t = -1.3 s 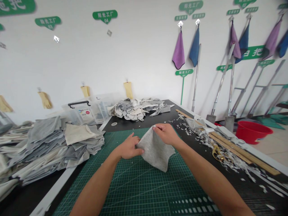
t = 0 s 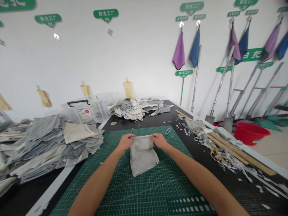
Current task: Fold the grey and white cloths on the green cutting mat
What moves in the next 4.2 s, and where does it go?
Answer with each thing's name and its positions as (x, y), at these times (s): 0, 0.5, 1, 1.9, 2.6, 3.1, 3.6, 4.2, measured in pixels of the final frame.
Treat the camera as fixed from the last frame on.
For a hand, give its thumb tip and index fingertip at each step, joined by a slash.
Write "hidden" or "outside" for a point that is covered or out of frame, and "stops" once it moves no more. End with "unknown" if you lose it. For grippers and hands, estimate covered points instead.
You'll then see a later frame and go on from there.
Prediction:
light grey cloth: (144, 155) (145, 148) (145, 157) (145, 158) (145, 158) (145, 157) (149, 156) (148, 156)
left hand: (134, 140)/(136, 137) (133, 133)/(135, 130) (133, 133)/(133, 130) (135, 141)/(135, 142) (135, 143)/(134, 143) (136, 142)/(135, 142) (140, 146)/(141, 146) (140, 146)/(140, 147)
right hand: (150, 137)/(151, 140) (153, 129)/(151, 131) (152, 130)/(152, 133) (148, 145)/(152, 146) (151, 147)/(151, 146) (151, 145)/(151, 145) (151, 141)/(151, 144) (153, 148)/(152, 146)

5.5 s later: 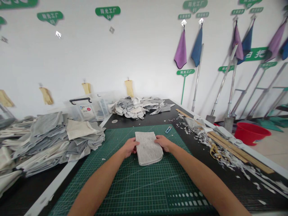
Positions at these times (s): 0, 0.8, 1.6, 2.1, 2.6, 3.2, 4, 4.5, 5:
light grey cloth: (148, 149) (149, 147) (149, 148) (150, 148) (154, 150) (152, 151) (147, 149) (147, 147) (146, 147)
left hand: (140, 143)/(141, 141) (138, 142)/(141, 140) (136, 144)/(141, 144) (141, 150)/(146, 146) (145, 159)/(150, 158) (147, 152)/(146, 142) (144, 142)/(147, 136) (144, 139)/(146, 139) (144, 136)/(140, 127)
right hand: (154, 142)/(153, 140) (158, 136)/(156, 135) (157, 139)/(154, 137) (157, 136)/(154, 136) (157, 135)/(155, 136) (154, 139)/(153, 137) (147, 146)/(145, 144) (147, 139)/(146, 137) (148, 135)/(148, 137)

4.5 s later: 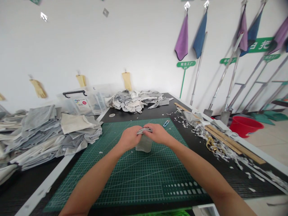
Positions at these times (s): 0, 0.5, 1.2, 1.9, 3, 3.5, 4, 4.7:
light grey cloth: (144, 141) (143, 141) (147, 125) (143, 135) (146, 129) (151, 141) (147, 137) (150, 139)
left hand: (141, 133)/(143, 133) (141, 130)/(137, 121) (144, 138)/(137, 125) (155, 139)/(153, 133) (152, 143)/(149, 132) (151, 140)/(151, 138) (154, 144)/(154, 144) (155, 145)/(154, 145)
right hand: (144, 133)/(143, 131) (145, 129)/(145, 131) (150, 115)/(150, 116) (141, 124)/(139, 123) (156, 116)/(155, 116) (158, 132)/(156, 129) (151, 140)/(148, 138) (155, 136)/(153, 136)

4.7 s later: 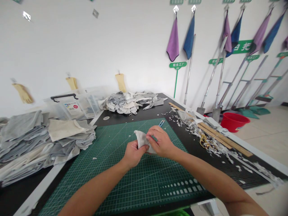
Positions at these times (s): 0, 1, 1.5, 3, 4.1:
light grey cloth: (144, 141) (138, 134) (143, 132) (140, 136) (143, 138)
left hand: (149, 147)/(149, 147) (130, 137)/(129, 133) (135, 136)/(136, 131) (129, 127)/(131, 132) (137, 137)/(138, 136)
right hand: (149, 137)/(147, 138) (158, 130)/(141, 147) (151, 131)/(148, 126) (148, 133)/(146, 135) (152, 131)/(154, 137)

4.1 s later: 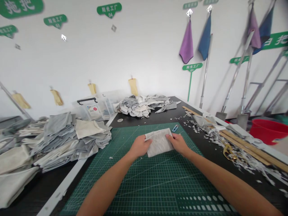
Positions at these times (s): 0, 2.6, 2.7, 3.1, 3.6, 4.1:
light grey cloth: (159, 142) hidden (35, 189) (46, 179) hidden hidden
right hand: (167, 135)/(169, 142) (163, 142)/(165, 148) (164, 142)/(166, 148) (165, 141)/(166, 146) (155, 133)/(156, 138) (145, 123)/(146, 125)

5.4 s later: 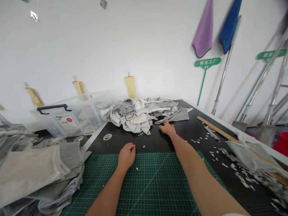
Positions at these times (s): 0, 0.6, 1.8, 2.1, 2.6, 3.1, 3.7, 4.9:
grey and white two-sided cloth: (179, 115) (179, 115) (174, 119) (158, 123) (163, 144) (163, 174) hidden hidden
left hand: (134, 147)/(136, 146) (134, 147)/(136, 145) (133, 148)/(135, 147) (131, 149)/(134, 147) (143, 161)/(143, 150) (1, 215)/(39, 170) unknown

